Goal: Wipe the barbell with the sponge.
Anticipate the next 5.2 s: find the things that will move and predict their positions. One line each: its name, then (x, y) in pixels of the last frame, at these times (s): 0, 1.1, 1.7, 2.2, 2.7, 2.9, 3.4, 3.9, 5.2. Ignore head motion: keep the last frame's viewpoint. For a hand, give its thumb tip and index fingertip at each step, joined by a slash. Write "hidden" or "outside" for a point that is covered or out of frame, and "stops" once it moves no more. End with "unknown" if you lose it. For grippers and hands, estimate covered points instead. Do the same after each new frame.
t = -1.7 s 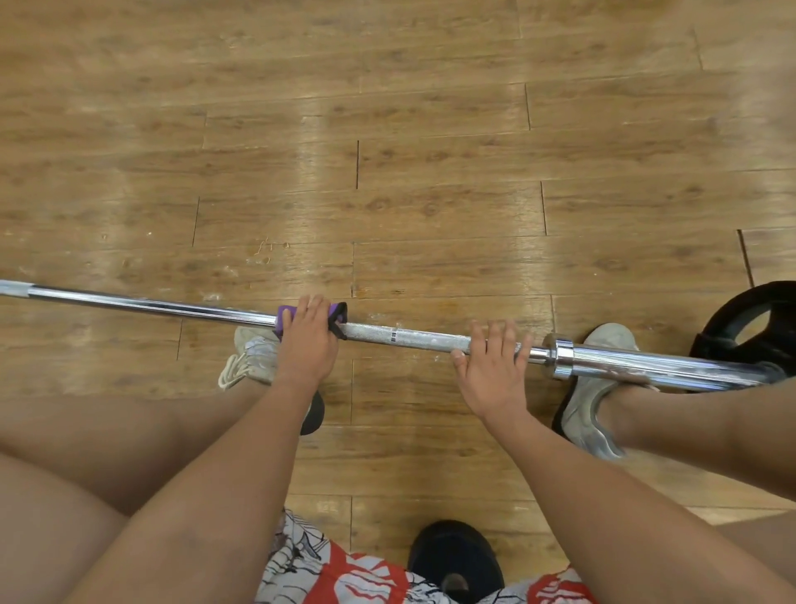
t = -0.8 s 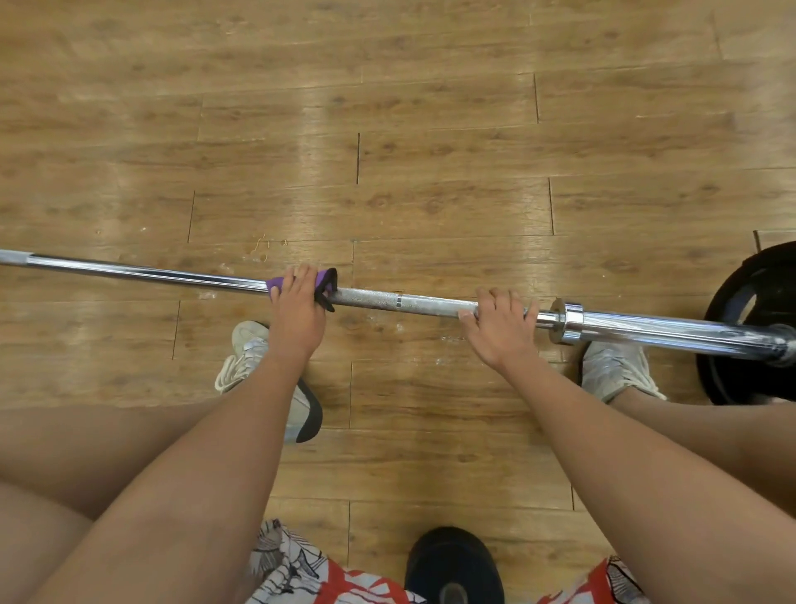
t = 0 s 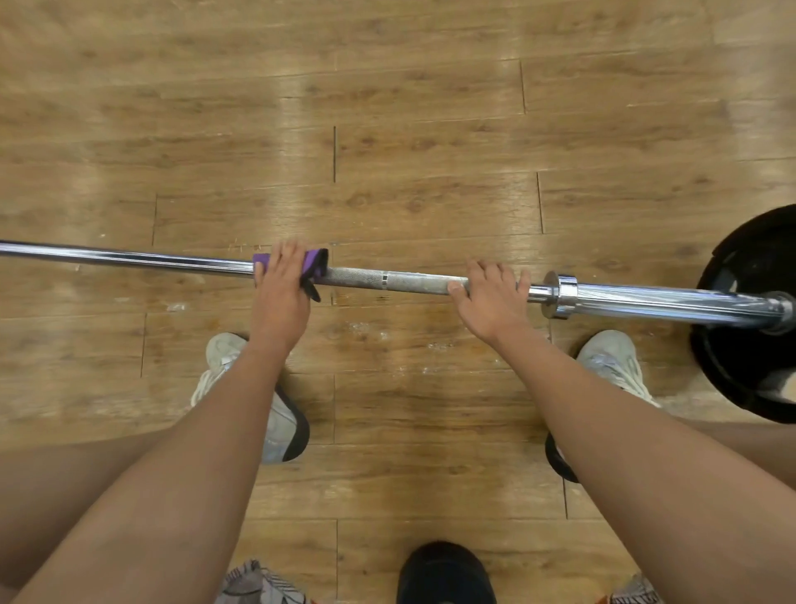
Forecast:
purple sponge with black trim: (296, 265) (303, 245) (309, 223) (315, 225) (331, 250) (318, 245) (327, 266) (347, 284) (358, 318)
chrome barbell with black weight plate: (560, 295) (560, 267) (560, 242) (560, 247) (559, 267) (560, 276) (560, 294) (560, 308) (559, 340)
left hand: (295, 287)/(298, 241) (302, 270)/(298, 222) (307, 247)/(314, 198) (317, 243)/(319, 198) (340, 269)/(342, 225) (322, 261)/(325, 223) (336, 283)/(342, 252) (354, 294)/(368, 272) (359, 335)/(372, 290)
right hand: (456, 280)/(473, 258) (457, 250)/(473, 231) (458, 226)/(473, 218) (460, 231)/(478, 207) (458, 252)/(476, 228) (457, 261)/(475, 235) (455, 281)/(474, 252) (454, 295)/(472, 265) (452, 329)/(473, 295)

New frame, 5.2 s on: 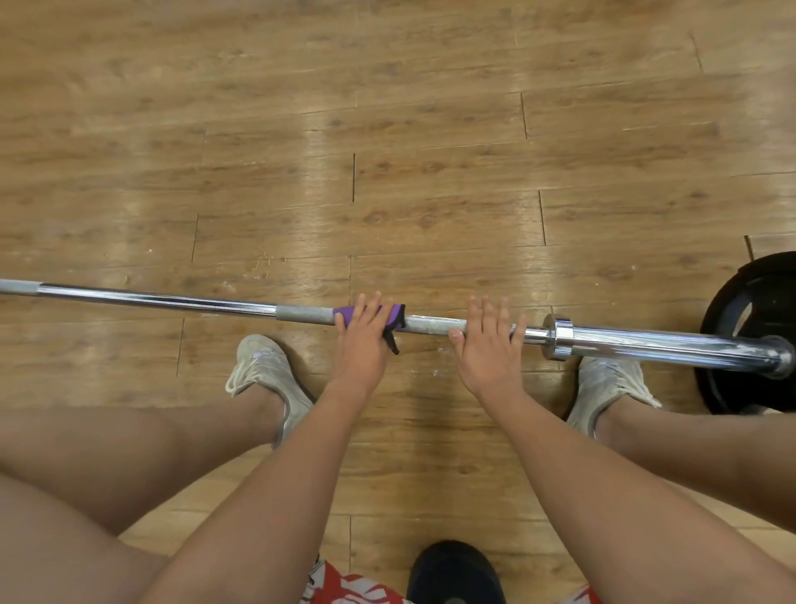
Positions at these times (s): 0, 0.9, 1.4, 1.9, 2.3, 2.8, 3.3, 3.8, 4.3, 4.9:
purple sponge with black trim: (372, 318) (364, 330) (368, 313) (385, 289) (378, 273) (380, 255) (380, 245) (387, 252) (398, 280) (393, 309)
chrome barbell with black weight plate: (557, 336) (558, 348) (557, 334) (556, 309) (556, 295) (556, 283) (556, 277) (557, 285) (557, 311) (555, 317)
left hand: (373, 333)/(385, 292) (359, 350)/(376, 305) (363, 332)/(374, 292) (381, 317)/(399, 276) (380, 310)/(393, 265) (381, 288)/(388, 249) (390, 272)/(391, 237) (394, 285)/(396, 249) (403, 305)/(410, 268) (353, 307)/(338, 274)
right hand: (458, 327)/(477, 297) (458, 338)/(477, 308) (458, 325)/(475, 298) (460, 299)/(476, 277) (461, 283)/(478, 260) (461, 270)/(478, 251) (461, 263)/(478, 245) (462, 273)/(480, 250) (460, 300)/(480, 274) (449, 300)/(466, 270)

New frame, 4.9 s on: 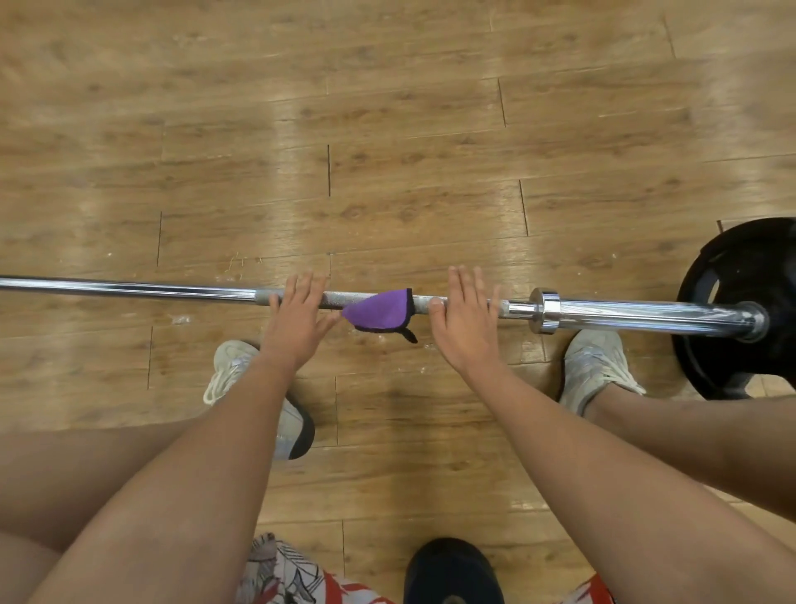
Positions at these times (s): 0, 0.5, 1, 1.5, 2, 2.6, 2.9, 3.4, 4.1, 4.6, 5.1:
purple sponge with black trim: (381, 310) (381, 310) (377, 302) (347, 317) (396, 291) (369, 284) (382, 282) (368, 283) (398, 282) (390, 281) (417, 291)
left hand: (336, 309)/(318, 274) (330, 299)/(319, 272) (331, 296)/(322, 267) (339, 297)/(332, 272) (361, 297)/(353, 272) (359, 298)/(354, 273) (358, 299)/(353, 273) (359, 299)/(352, 273) (363, 297)/(355, 272) (363, 299)/(354, 275) (380, 308)/(370, 279)
right hand: (436, 298)/(452, 266) (399, 389)/(379, 355) (398, 350)/(388, 320) (394, 365)/(373, 340) (430, 317)/(418, 288) (409, 314)/(383, 274) (412, 315)/(395, 274) (399, 321)/(373, 278) (405, 325)/(399, 288) (417, 316)/(397, 284) (435, 320)/(414, 286)

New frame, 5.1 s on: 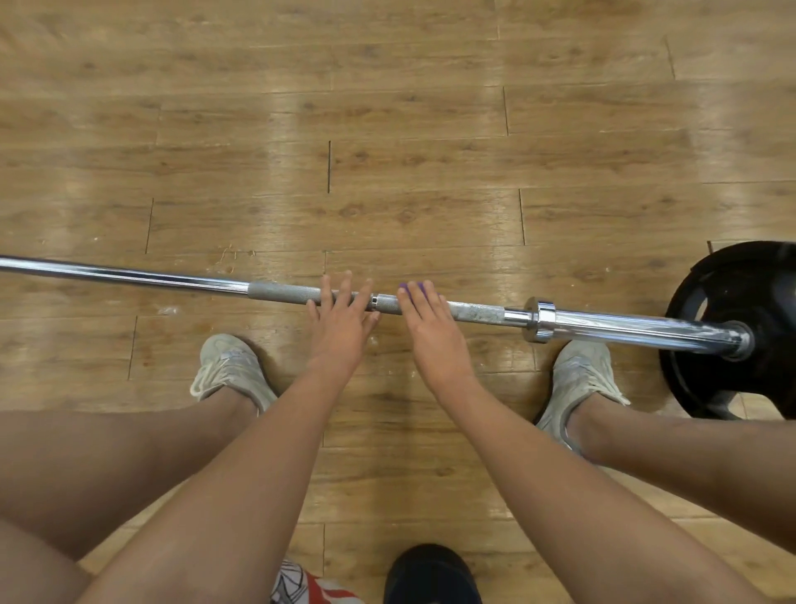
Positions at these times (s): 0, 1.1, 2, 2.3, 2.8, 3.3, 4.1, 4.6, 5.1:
purple sponge with black trim: (419, 296) (420, 328) (415, 363) (415, 359) (421, 342) (434, 311) (474, 278) (483, 275) (475, 272)
chrome barbell with black weight plate: (539, 320) (539, 354) (539, 388) (540, 387) (539, 365) (539, 330) (539, 296) stops
left hand: (375, 310)/(366, 280) (373, 339)/(372, 323) (370, 371)/(363, 337) (368, 365)/(363, 337) (372, 346)/(366, 323) (376, 309)/(373, 287) (397, 278)/(395, 258) (417, 279)/(419, 261) (417, 275)/(420, 261)
right hand: (430, 325)/(410, 290) (420, 360)/(405, 311) (412, 385)/(402, 341) (418, 397)/(402, 348) (424, 369)/(412, 324) (446, 330)/(430, 289) (479, 312)/(464, 266) (487, 312)/(475, 263) (479, 315)/(463, 263)

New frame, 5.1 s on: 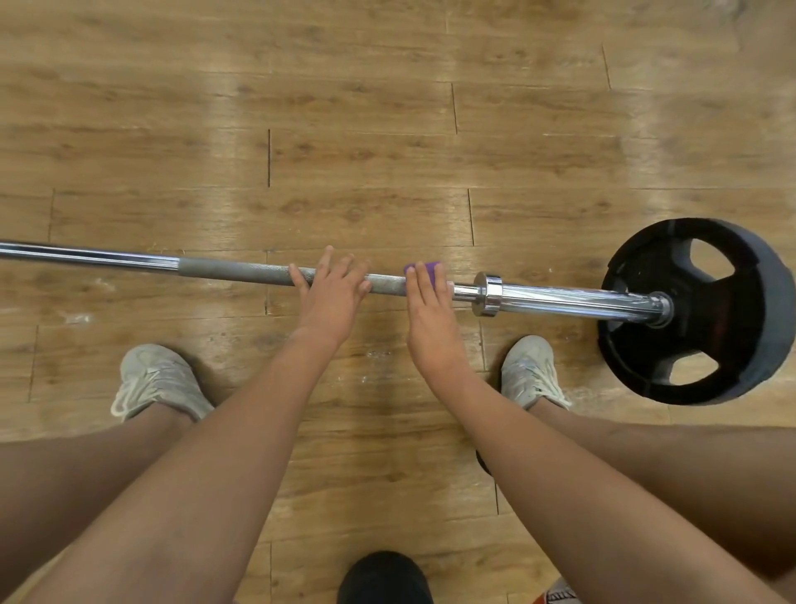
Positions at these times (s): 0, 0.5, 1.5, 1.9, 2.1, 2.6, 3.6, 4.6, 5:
purple sponge with black trim: (424, 275) (425, 263) (452, 255) (455, 273) (434, 281) (447, 306) (437, 343) (440, 364) (444, 353)
chrome barbell with black weight plate: (488, 294) (488, 282) (488, 270) (488, 286) (487, 298) (487, 321) (487, 360) (487, 379) (489, 365)
left hand: (364, 278)/(367, 263) (366, 265)/(367, 249) (367, 250)/(368, 243) (365, 267)/(368, 257) (364, 280)/(365, 271) (361, 305)/(365, 286) (361, 352)/(360, 328) (362, 371)/(351, 338) (364, 355)/(353, 328)
right hand: (428, 319)/(412, 267) (427, 306)/(415, 253) (449, 290)/(452, 241) (442, 312)/(450, 258) (431, 321)/(433, 266) (434, 339)/(445, 287) (434, 378)/(436, 327) (445, 401)/(427, 350) (447, 395)/(436, 341)

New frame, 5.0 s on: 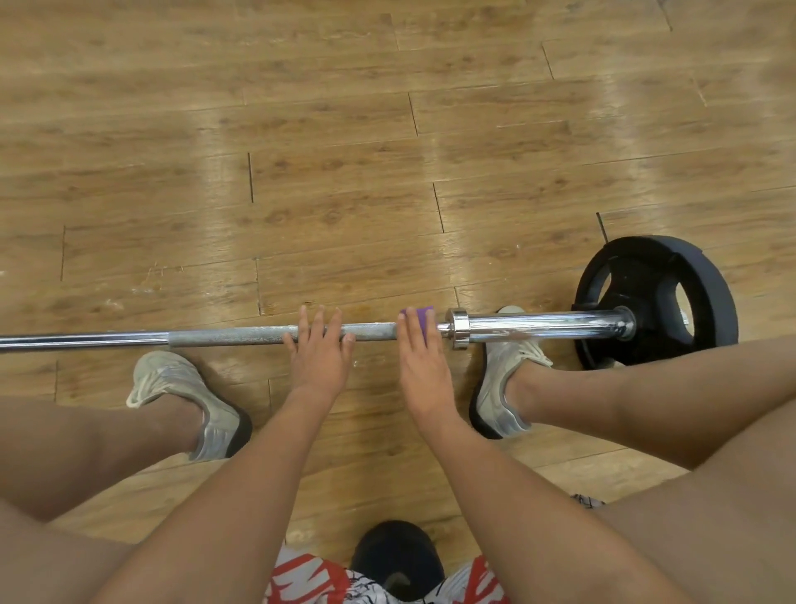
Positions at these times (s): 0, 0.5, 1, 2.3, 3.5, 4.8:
purple sponge with black trim: (417, 321) (432, 298) (425, 275) (487, 262) (491, 290) (493, 271)
chrome barbell with black weight plate: (459, 328) (457, 306) (456, 283) (456, 271) (467, 301) (463, 283)
left hand: (346, 332)/(335, 311) (346, 306)/(337, 288) (358, 282)/(346, 260) (455, 273)/(437, 251) (460, 315)/(458, 278) (456, 290)/(451, 257)
right hand: (424, 359)/(408, 311) (426, 335)/(422, 285) (431, 312)/(426, 259) (486, 296)/(487, 250) (494, 328)/(492, 277) (497, 306)/(494, 260)

